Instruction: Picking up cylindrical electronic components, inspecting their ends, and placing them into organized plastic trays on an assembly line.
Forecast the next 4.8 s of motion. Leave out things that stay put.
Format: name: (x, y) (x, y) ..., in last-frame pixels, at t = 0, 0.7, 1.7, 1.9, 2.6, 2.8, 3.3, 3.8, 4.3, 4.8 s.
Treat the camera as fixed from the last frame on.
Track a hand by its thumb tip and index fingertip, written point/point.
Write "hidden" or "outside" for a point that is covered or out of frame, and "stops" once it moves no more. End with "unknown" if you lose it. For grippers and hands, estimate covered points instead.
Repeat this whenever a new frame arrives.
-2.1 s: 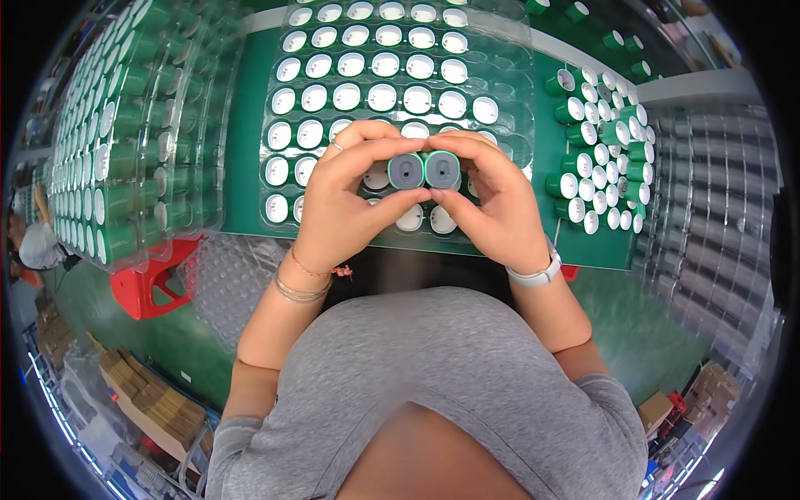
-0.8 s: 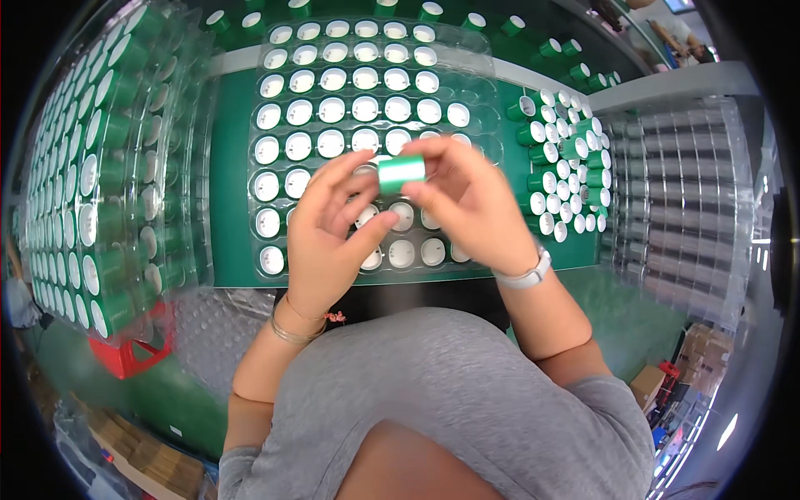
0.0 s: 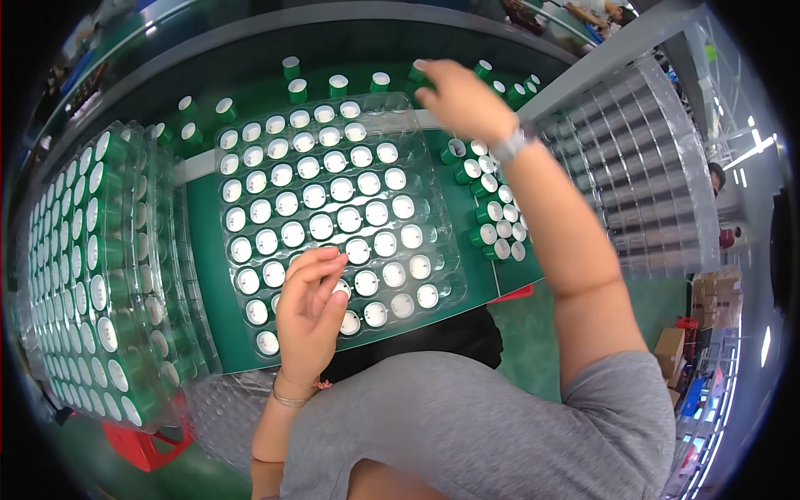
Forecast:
green cylinder with white and grey ends: hidden (421, 66) (349, 260) (360, 263) (365, 265) (365, 255) (342, 257) (350, 259) (356, 263) (355, 264)
green cylinder with white and grey ends: (419, 71) hidden (398, 243) (395, 248) (397, 248) (395, 243) (385, 241) (377, 248) (382, 253) (381, 254)
left hand: (343, 291)/(339, 263) (339, 283)/(341, 260) (350, 283)/(333, 241) (358, 285)/(344, 244) (356, 268)/(351, 255) (353, 248)/(351, 258) (359, 270)/(339, 229) (361, 277)/(345, 239) (363, 281)/(352, 242) (364, 281)/(353, 243)
right hand: (422, 91)/(420, 62) (416, 69)/(420, 56) (394, 258)/(385, 231) (389, 271)/(382, 221) (389, 253)/(377, 235) (385, 240)/(376, 235) (385, 258)/(377, 219) (384, 268)/(363, 230) (382, 271)/(374, 237) (383, 273)/(373, 238)

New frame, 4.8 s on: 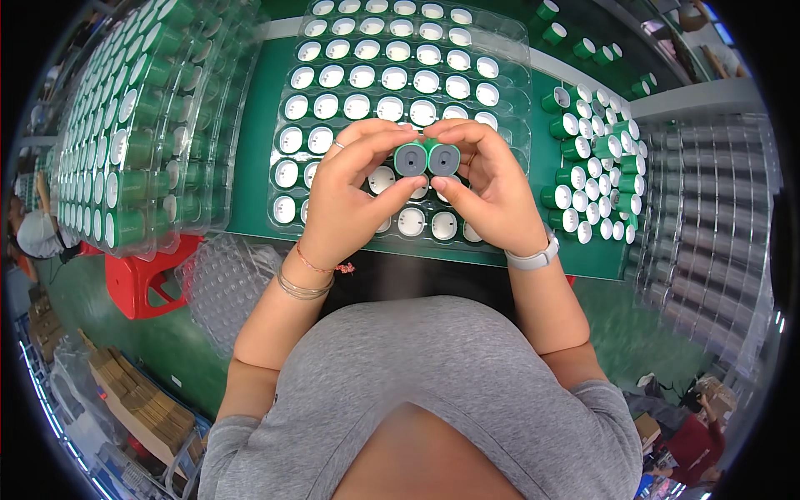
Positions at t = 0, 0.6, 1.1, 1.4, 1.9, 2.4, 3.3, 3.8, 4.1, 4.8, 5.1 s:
green cylinder with white and grey ends: (410, 159) (399, 152) (403, 157) (408, 162) (406, 160) (402, 158) (411, 166) (394, 156) (390, 150) (418, 76) (492, 18)
green cylinder with white and grey ends: (442, 159) (443, 161) (456, 170) (459, 171) (459, 172) (456, 177) (443, 171) (473, 139) (505, 40) (486, 42) (486, 42)
left hand: (413, 183)/(416, 135) (408, 174)/(401, 125) (417, 182)/(406, 129) (417, 188)/(411, 135) (415, 186)/(410, 131) (412, 185)/(404, 132) (408, 190)/(411, 136) (402, 180)/(389, 128) (402, 175)/(396, 131) (391, 169)/(373, 118) (388, 172)/(379, 122)
right hand: (437, 181)/(439, 137) (437, 189)/(411, 161) (449, 178)/(437, 158) (433, 188)/(433, 173) (432, 187)/(429, 173) (430, 190)/(424, 178) (435, 188)/(446, 109) (462, 150)/(461, 114) (505, 47)/(504, 16) (431, 98)/(434, 76) (487, 27)/(492, 11)

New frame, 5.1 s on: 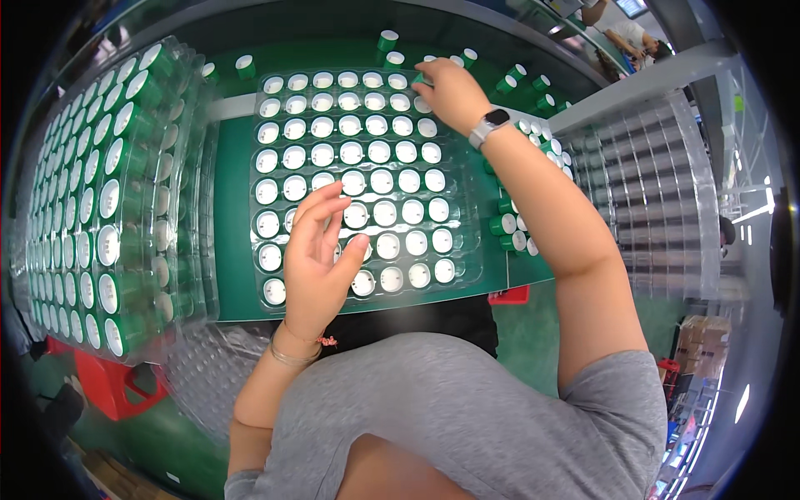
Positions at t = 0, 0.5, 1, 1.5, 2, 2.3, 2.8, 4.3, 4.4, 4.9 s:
green cylinder with white and grey ends: hidden hidden hidden (431, 85) (365, 212) (358, 212) (362, 220) (360, 219) (358, 220) (362, 229)
green cylinder with white and grey ends: hidden hidden hidden (451, 116) (399, 251) (412, 205) (405, 214) (407, 215) (411, 218) (402, 225)
left hand: (363, 241)/(349, 198) (348, 238)/(344, 206) (344, 238)/(344, 214) (355, 235)/(333, 193) (378, 249)/(369, 209) (368, 240)/(363, 202) (377, 245)/(373, 205) (376, 247)/(367, 201) (375, 249)/(369, 204) (382, 257)/(374, 214)
right hand: (416, 85)/(418, 68) (486, 63)/(506, 52) (489, 69)/(513, 60) (440, 86)/(431, 95) (380, 232)/(363, 226) (418, 198)/(405, 196) (414, 219)/(396, 198) (414, 232)/(407, 202) (411, 233)/(409, 200) (415, 249)/(397, 210)

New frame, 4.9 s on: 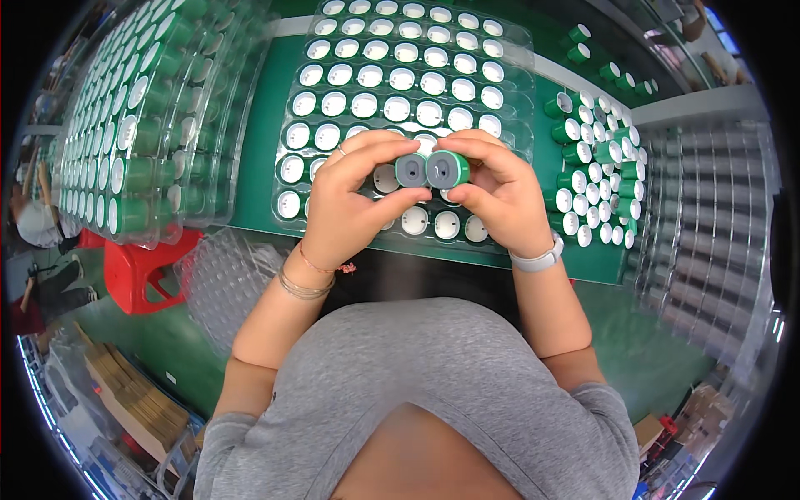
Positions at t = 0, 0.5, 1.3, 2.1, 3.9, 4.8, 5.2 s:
green cylinder with white and grey ends: (411, 170) (410, 166) (440, 165) (436, 151) (518, 36) stops
green cylinder with white and grey ends: (446, 169) (442, 168) (462, 166) (536, 136) (519, 57) stops
green cylinder with white and grey ends: hidden hidden hidden hidden (585, 50) (550, 14) (406, 163)
green cylinder with white and grey ends: hidden hidden hidden hidden (562, 41) (550, 38) (417, 198)
left hand: (414, 195)/(413, 145) (416, 193)/(416, 145) (435, 196)/(437, 149) (415, 172)/(412, 129) (390, 175)/(395, 148) (393, 178)/(399, 154) (395, 184)/(390, 143)
right hand: (448, 193)/(438, 145) (444, 190)/(435, 143) (461, 190)/(454, 142) (542, 139)/(532, 98) (594, 36)/(590, 24) (544, 18)/(544, 5) (410, 186)/(388, 138)

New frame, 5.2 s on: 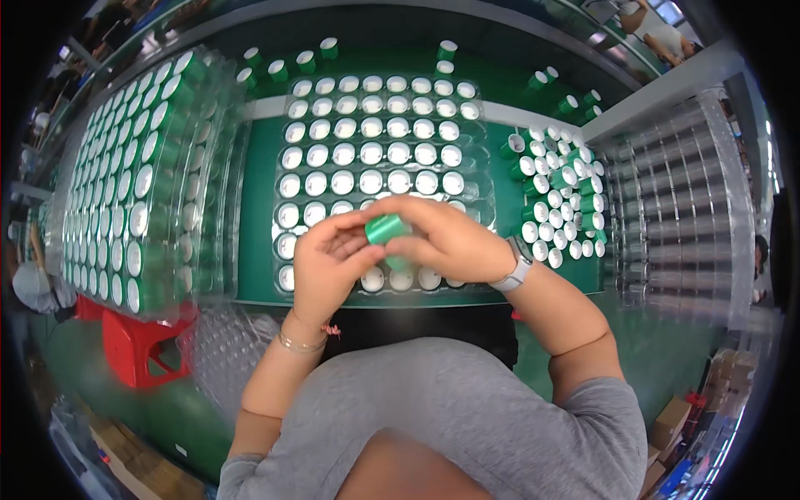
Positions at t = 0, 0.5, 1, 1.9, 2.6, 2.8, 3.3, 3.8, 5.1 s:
green cylinder with white and grey ends: (399, 259) (423, 216) (420, 215) (416, 220) (434, 200) (434, 202) (440, 215) (416, 225) (422, 227)
left hand: (378, 249)/(368, 213) (383, 239)/(375, 201) (380, 240)/(372, 200) (374, 218)/(372, 226) (391, 251)/(382, 222) (391, 248)/(371, 214) (394, 250)/(384, 200) (395, 249)/(379, 202) (395, 247)/(381, 209)
right hand: (392, 250)/(367, 212) (429, 226)/(427, 202) (425, 230)/(413, 196) (424, 210)/(420, 225) (438, 211)/(428, 186) (438, 217)/(432, 183) (438, 233)/(435, 196) (414, 245)/(411, 204) (418, 247)/(397, 231)

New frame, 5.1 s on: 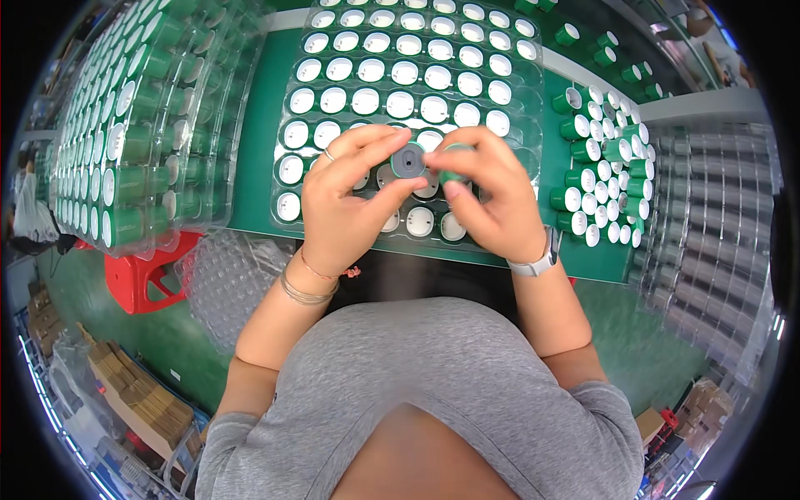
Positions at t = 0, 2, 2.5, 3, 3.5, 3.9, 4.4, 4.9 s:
green cylinder with white and grey ends: (408, 161) hidden hidden (420, 169) (416, 165) (416, 163) (420, 165) (420, 171)
green cylinder with white and grey ends: (455, 166) (471, 189) (470, 192) (468, 195) (473, 171) (455, 165) stops
right hand: (447, 188)/(425, 165) (441, 184)/(439, 173) unknown

